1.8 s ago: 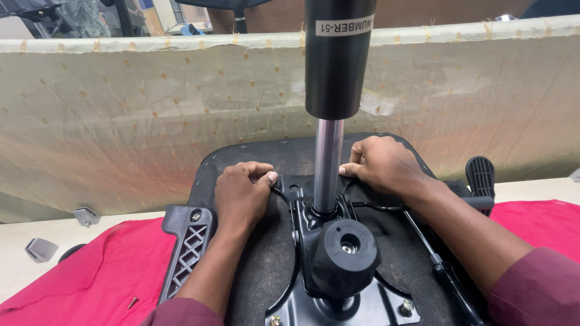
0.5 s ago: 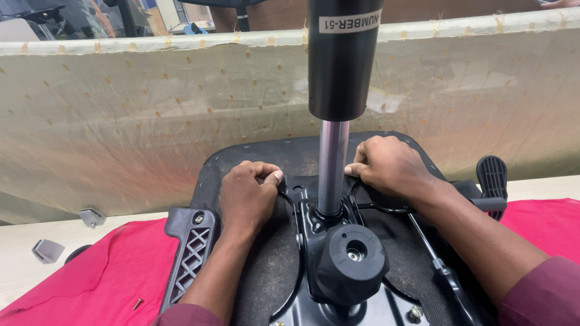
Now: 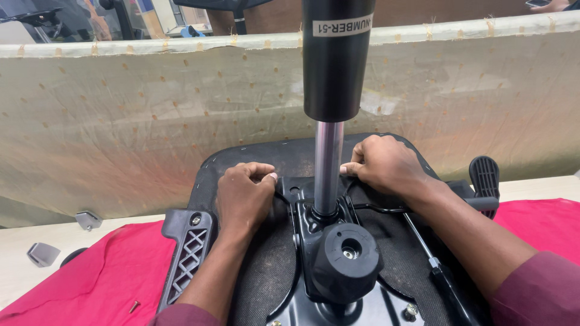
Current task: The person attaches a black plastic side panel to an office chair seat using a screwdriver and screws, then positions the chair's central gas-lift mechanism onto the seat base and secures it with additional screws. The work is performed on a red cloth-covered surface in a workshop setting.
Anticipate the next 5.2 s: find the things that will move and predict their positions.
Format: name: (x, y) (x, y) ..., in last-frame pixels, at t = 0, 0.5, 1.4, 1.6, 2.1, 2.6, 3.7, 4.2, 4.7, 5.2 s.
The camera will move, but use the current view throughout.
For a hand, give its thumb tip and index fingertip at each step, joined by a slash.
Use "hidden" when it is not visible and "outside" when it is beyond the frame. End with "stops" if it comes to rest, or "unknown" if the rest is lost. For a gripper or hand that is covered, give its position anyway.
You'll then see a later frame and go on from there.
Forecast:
left hand: (274, 173)/(271, 170) (274, 176)/(271, 175) (278, 179)/(269, 181) (278, 179)/(266, 185) (277, 175)/(271, 175) (274, 176)/(269, 172) (281, 179)/(266, 167) (277, 177)/(269, 172) (278, 179)/(265, 169) (273, 178)/(270, 176)
right hand: (343, 170)/(359, 174) (344, 170)/(360, 171) (347, 172)/(359, 172) (350, 173)/(352, 165) (348, 174)/(357, 174) (350, 175)/(354, 175) stops

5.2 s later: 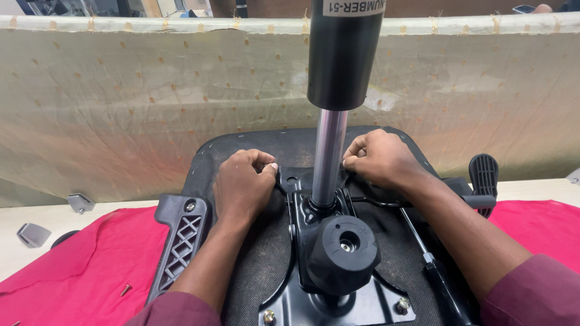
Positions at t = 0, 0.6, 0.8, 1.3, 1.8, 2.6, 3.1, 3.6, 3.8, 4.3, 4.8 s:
black-handled screwdriver: (432, 265) (432, 265) (432, 265) (432, 265) (432, 265) (432, 265) (432, 265) (436, 285) (437, 307) outside outside
brass-coloured bolt: hidden hidden hidden hidden hidden hidden (269, 169) (263, 188) stops
left hand: (273, 167)/(270, 165) (276, 164)/(265, 172) (276, 164)/(268, 169) (275, 165)/(270, 166) (273, 165)/(268, 169) (275, 167)/(267, 169) (265, 170)/(247, 160) (271, 207)/(264, 205) (249, 245)/(258, 230) outside/(279, 308) outside/(281, 306)
right hand: (348, 165)/(351, 164) (348, 166)/(353, 165) (348, 166)/(359, 165) (349, 166)/(357, 166) (347, 165)/(359, 164) (364, 128)/(367, 134) (414, 196)/(417, 167) outside/(445, 290) outside/(468, 323) outside outside

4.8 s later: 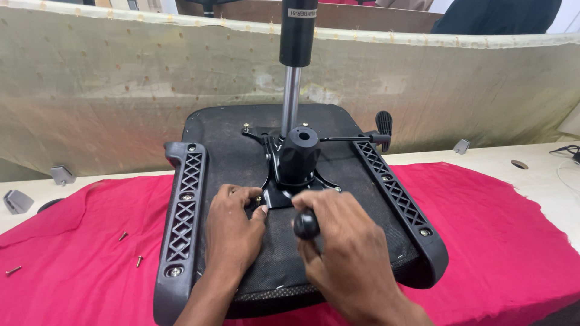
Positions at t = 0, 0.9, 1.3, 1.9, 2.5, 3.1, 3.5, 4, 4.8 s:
black-handled screwdriver: (304, 222) (275, 151) (271, 141) (257, 138) (256, 140) (264, 138) (260, 140) (260, 138) (266, 139)
left hand: (262, 208)/(258, 190) (263, 195)/(259, 188) (262, 190)/(257, 188) (264, 196)/(256, 189) stops
right hand: (296, 235)/(299, 205) (252, 143)/(268, 93) (243, 134)/(259, 71) (239, 134)/(231, 70) (225, 120)/(229, 73) (238, 108)/(245, 74) (243, 102)/(244, 57) (244, 96)/(238, 59) (233, 104)/(243, 86)

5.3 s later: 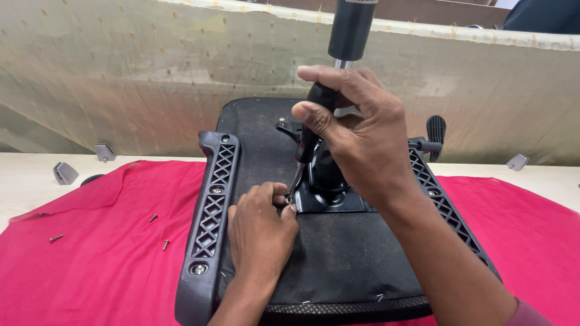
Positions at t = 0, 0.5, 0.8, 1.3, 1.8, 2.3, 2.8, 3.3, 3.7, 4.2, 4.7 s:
right hand: (295, 113)/(297, 74) (280, 115)/(280, 78) (298, 103)/(289, 67) (303, 109)/(297, 61) (307, 96)/(299, 58) (303, 102)/(290, 67) (299, 99)/(292, 69) (298, 101)/(292, 77) (278, 114)/(288, 80) (285, 113)/(294, 73) (290, 105)/(298, 70)

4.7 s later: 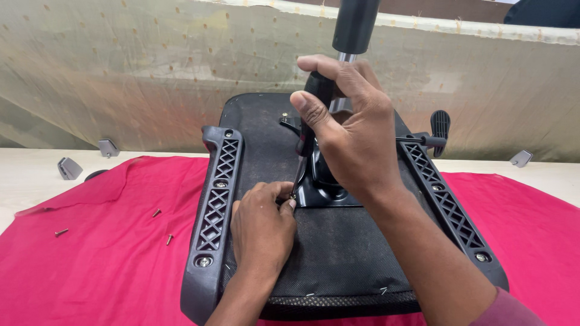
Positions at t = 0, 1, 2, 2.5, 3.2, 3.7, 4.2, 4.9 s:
right hand: (293, 100)/(302, 64) (302, 99)/(292, 62) (303, 100)/(299, 57) (306, 93)/(298, 53) (281, 102)/(288, 78) (281, 100)/(290, 76) (294, 98)/(307, 66) (303, 94)/(302, 67)

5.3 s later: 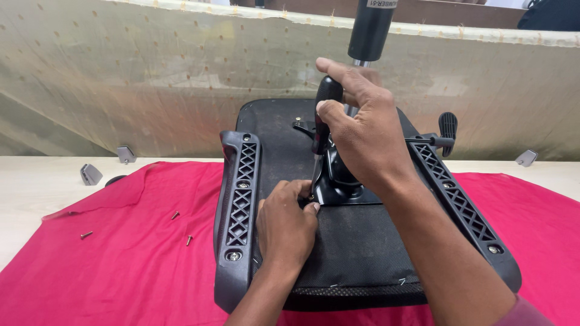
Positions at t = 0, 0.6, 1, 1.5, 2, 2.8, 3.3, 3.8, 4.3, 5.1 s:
left hand: (316, 205)/(310, 181) (309, 205)/(303, 182) (310, 204)/(307, 182) (309, 203)/(304, 184) (308, 202)/(305, 186) (302, 207)/(304, 194) stops
right hand: (319, 102)/(320, 64) (332, 101)/(329, 65) (326, 93)/(322, 64) (329, 94)/(326, 64) (320, 90)/(312, 59) (302, 109)/(303, 78) (301, 108)/(304, 79) (302, 108)/(306, 83) (305, 103)/(311, 85) (325, 97)/(320, 65)

